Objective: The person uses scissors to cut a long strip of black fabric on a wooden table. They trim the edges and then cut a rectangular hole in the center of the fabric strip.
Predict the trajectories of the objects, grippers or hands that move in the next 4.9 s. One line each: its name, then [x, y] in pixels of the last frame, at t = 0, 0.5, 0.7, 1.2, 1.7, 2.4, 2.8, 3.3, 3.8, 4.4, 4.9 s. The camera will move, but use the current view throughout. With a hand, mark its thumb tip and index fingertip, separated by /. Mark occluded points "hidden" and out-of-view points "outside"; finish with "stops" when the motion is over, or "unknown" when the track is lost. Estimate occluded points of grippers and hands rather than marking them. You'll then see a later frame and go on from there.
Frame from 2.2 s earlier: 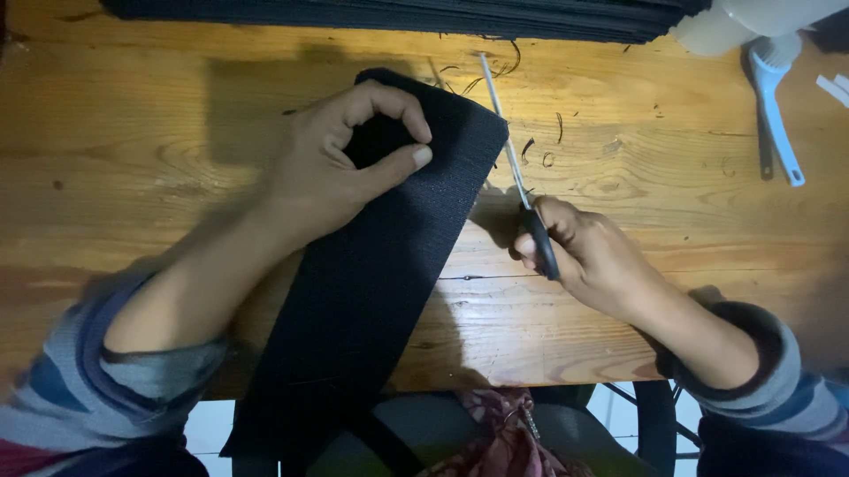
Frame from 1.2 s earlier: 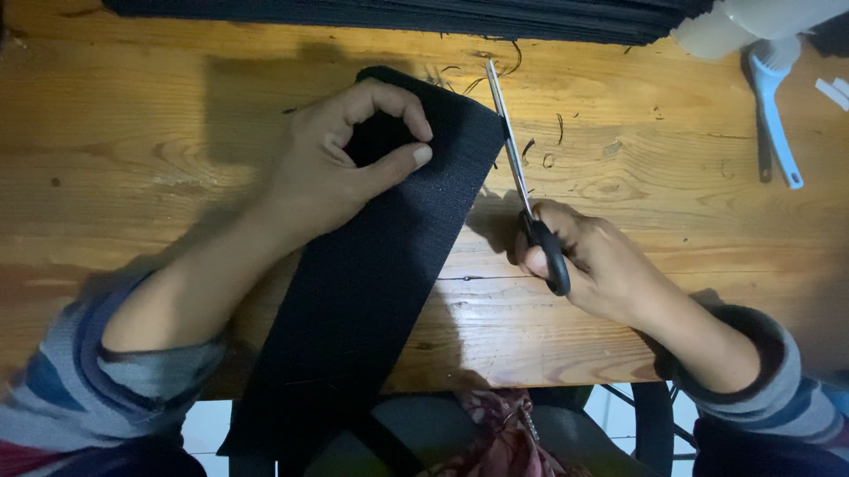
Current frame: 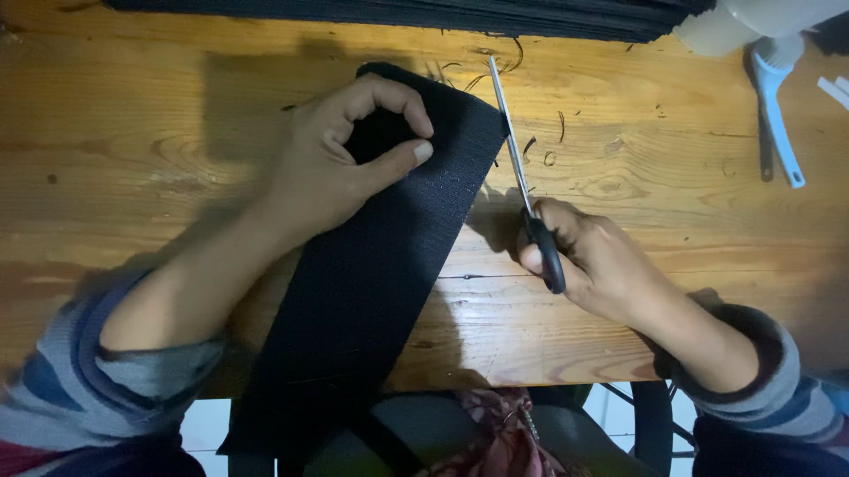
black-handled scissors: [525, 197] [523, 197] [523, 197] [526, 197] [524, 191] [541, 193] [533, 197] [533, 197] [547, 189] [537, 200] [540, 198]
right hand: [521, 257]/[542, 256] [517, 251]/[535, 253] [516, 252]/[536, 252] [520, 254]/[542, 253] [519, 249]/[544, 249] [539, 255]/[551, 253] [532, 256]/[547, 252] [530, 255]/[550, 255] [548, 252]/[553, 251] [540, 260]/[545, 255] [539, 261]/[565, 251]

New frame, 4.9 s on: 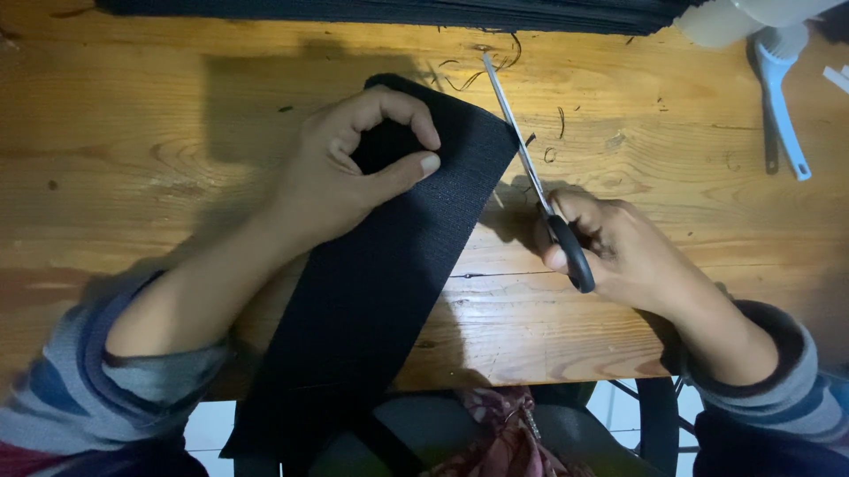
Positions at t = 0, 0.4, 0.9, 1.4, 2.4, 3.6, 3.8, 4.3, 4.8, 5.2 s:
black-handled scissors: [540, 195] [538, 187] [566, 172] [536, 189] [529, 194] [526, 192] [525, 192] [519, 185] [547, 169] [530, 190]
left hand: [433, 153]/[428, 139] [432, 152]/[424, 138] [431, 150]/[420, 129] stops
right hand: [540, 259]/[566, 248] [538, 251]/[568, 249] [562, 231]/[570, 235] [540, 250]/[542, 251] [540, 255]/[522, 263] [537, 247]/[525, 262] [534, 251]/[520, 264] [513, 238]/[527, 261] [534, 233]/[530, 235] [541, 251]/[519, 255]

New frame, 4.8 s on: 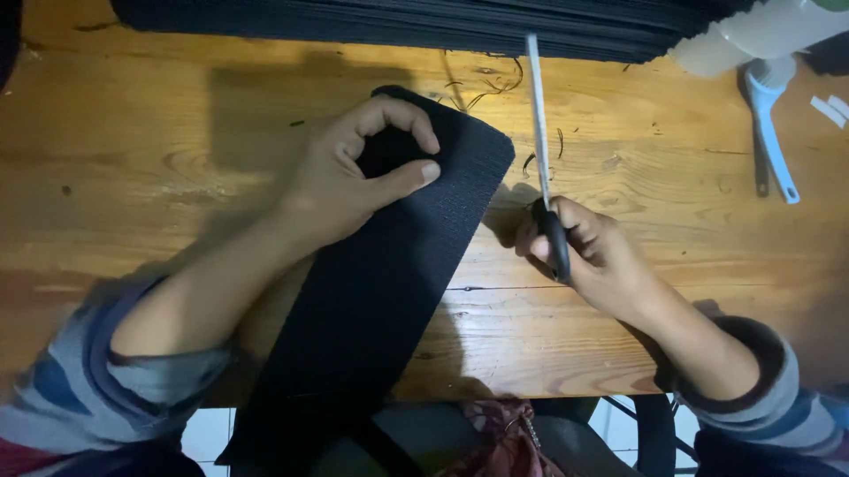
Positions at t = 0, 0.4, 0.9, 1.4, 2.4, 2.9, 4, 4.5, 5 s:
black-handled scissors: [545, 186] [531, 206] [514, 210] [510, 208] [543, 183] [525, 202] [572, 167] [626, 130] [643, 154]
black strip with logo cutout and white printed backing: [373, 286] [371, 286] [366, 288] [366, 288] [366, 289] [368, 287] [368, 289] [366, 293] [367, 321]
left hand: [432, 162]/[428, 144] [432, 161]/[425, 145] [431, 163]/[426, 146] [433, 164]/[429, 148] [433, 163]/[426, 147] [432, 165]/[428, 149] [432, 170]/[430, 155] [436, 172]/[437, 152] [441, 185]/[451, 166]
right hand: [533, 246]/[528, 248] [539, 263]/[518, 268] [530, 268]/[509, 273] [523, 266]/[519, 275] [551, 237]/[534, 256] [533, 258]/[535, 263] [564, 222]/[588, 216] [647, 176]/[688, 146] [652, 192]/[688, 145]

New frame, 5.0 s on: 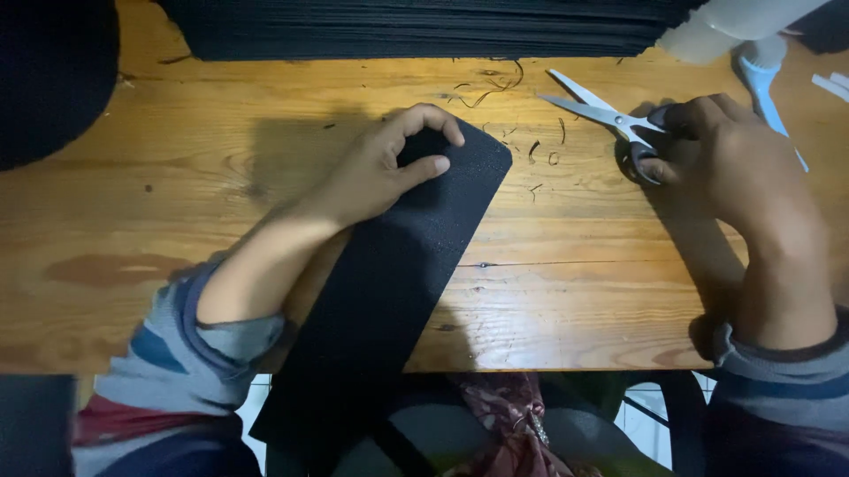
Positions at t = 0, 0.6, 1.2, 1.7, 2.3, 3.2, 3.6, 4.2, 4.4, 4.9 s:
black-handled scissors: [624, 123] [659, 182] [721, 252] [721, 252] [721, 252] [721, 252] [721, 252] hidden hidden hidden
black strip with logo cutout and white printed backing: [387, 280] [405, 311] [424, 319] [572, 171] [530, 90] [494, 110] [482, 115] [482, 104] [479, 151] [477, 128]
left hand: [446, 160]/[455, 143] [480, 187]/[466, 83] [519, 235]/[517, 113] [452, 257]/[480, 158] [306, 98]/[269, 47] [269, 88]/[242, 83] [247, 69]/[232, 76] [230, 65]/[215, 60] [228, 104]/[176, 133] [229, 81]/[219, 77]
right hand: [652, 171]/[682, 125] [641, 154]/[666, 118] [532, 183]/[556, 190] [782, 40]/[807, 46] [800, 69]/[806, 87] [712, 136]/[704, 155] [712, 140]/[724, 148] [717, 128]/[708, 123] [706, 163]/[711, 190] [708, 126]/[704, 121]

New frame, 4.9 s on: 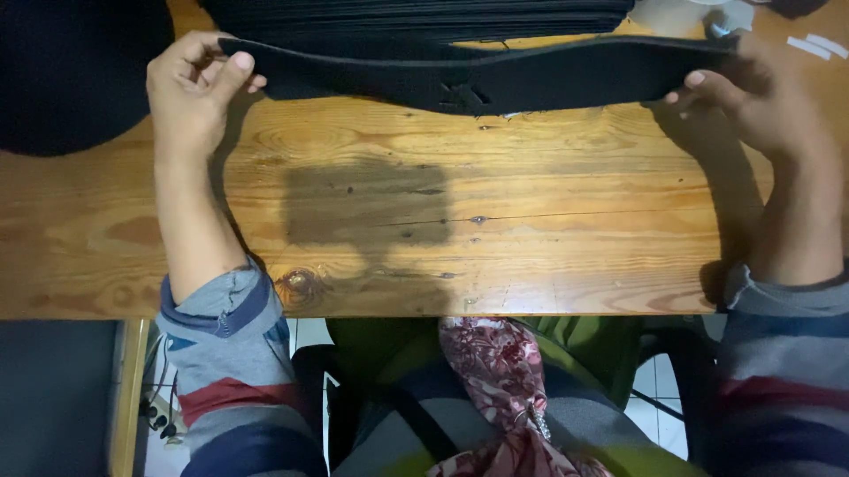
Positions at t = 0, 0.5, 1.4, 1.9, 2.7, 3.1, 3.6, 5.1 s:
black strip with logo cutout and white printed backing: [467, 87] [471, 93] [476, 87] [476, 96] [476, 92] [475, 65] [469, 70] [469, 210]
plain black fabric strip: [444, 52] [429, 51] [442, 53] [449, 53] [447, 52] hidden hidden [484, 143]
left hand: [250, 54]/[242, 51] [258, 70]/[243, 65] [276, 88]/[243, 101] [275, 77]/[246, 89] [278, 72]/[258, 80] [262, 61]/[247, 69] [251, 63]/[236, 61] [355, 234]/[340, 141]
right hand: [688, 76]/[685, 72] [684, 90]/[678, 97] [686, 91]/[682, 88] [686, 90]/[680, 90] [680, 85]/[671, 89] [702, 66]/[710, 76] [695, 72]/[710, 80] [686, 77]/[651, 66]

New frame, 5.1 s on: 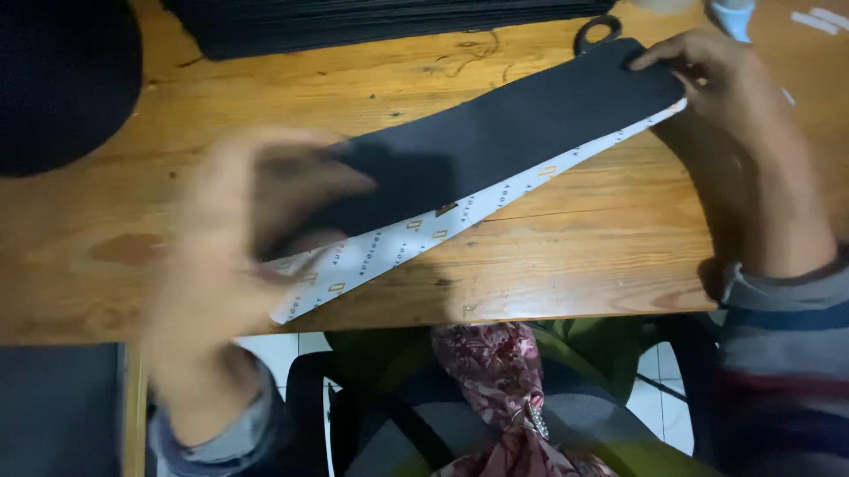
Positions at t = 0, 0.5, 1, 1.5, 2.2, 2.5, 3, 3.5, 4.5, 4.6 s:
black strip with logo cutout and white printed backing: [458, 212] [409, 155] stops
plain black fabric strip: [471, 146] [411, 99] [405, 74] [510, 63] [493, 89] [477, 71] [462, 76] [506, 168] [492, 231] [473, 217]
left hand: [342, 240]/[321, 148] [356, 152]/[387, 129] [516, 117]/[545, 37] [410, 118]/[400, 37] [416, 239]/[426, 137] [380, 143]/[368, 85] [404, 130]/[392, 89] [421, 331]/[458, 315] [446, 167]/[447, 105] [463, 125]/[457, 64]
right hand: [671, 70]/[636, 62] [624, 76]/[617, 51] [634, 31]/outside outside [682, 6]/outside [644, 25]/outside [647, 27]/[646, 3] [652, 18]/[653, 4] [601, 31]/[589, 12] [558, 39]/[537, 34]

